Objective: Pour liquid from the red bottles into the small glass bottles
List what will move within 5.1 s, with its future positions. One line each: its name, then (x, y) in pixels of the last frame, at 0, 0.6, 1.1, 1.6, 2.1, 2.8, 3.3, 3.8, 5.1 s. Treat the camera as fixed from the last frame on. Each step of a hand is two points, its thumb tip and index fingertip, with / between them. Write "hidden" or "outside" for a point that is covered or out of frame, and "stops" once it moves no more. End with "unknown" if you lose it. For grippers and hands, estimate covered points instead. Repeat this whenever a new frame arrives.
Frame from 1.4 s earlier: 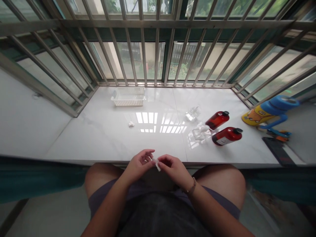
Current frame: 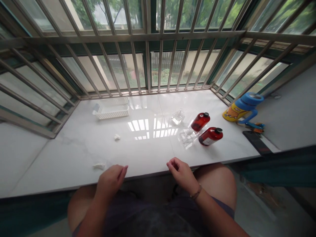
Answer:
small clear glass bottle: (177, 118) (177, 118) (177, 118) (177, 118) (177, 118) (162, 123) (138, 134) stops
red bottle with black cap: (200, 122) (200, 122) (200, 122) (200, 122) (200, 122) (200, 122) (200, 122) (198, 123) (163, 141)
left hand: (126, 168)/(123, 173) (131, 164)/(134, 161) (132, 164)/(134, 160) (134, 165)/(135, 163) (134, 165)/(135, 164) (133, 166)/(135, 168) stops
right hand: (167, 163)/(169, 169) (182, 151)/(183, 154) (186, 152)/(186, 155) (191, 127)/(196, 119) (201, 116)/(201, 111) (160, 117)/(162, 115) (133, 126)/(138, 124) (195, 108)/(201, 112) (187, 145)/(187, 135)

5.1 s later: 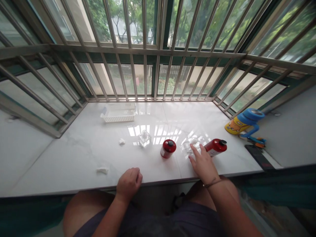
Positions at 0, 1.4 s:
red bottle with black cap and white label: (215, 147) (202, 133)
clear plastic bag of small parts: (193, 145) (176, 129)
right hand: (193, 155)/(192, 145) (196, 133)/(209, 126)

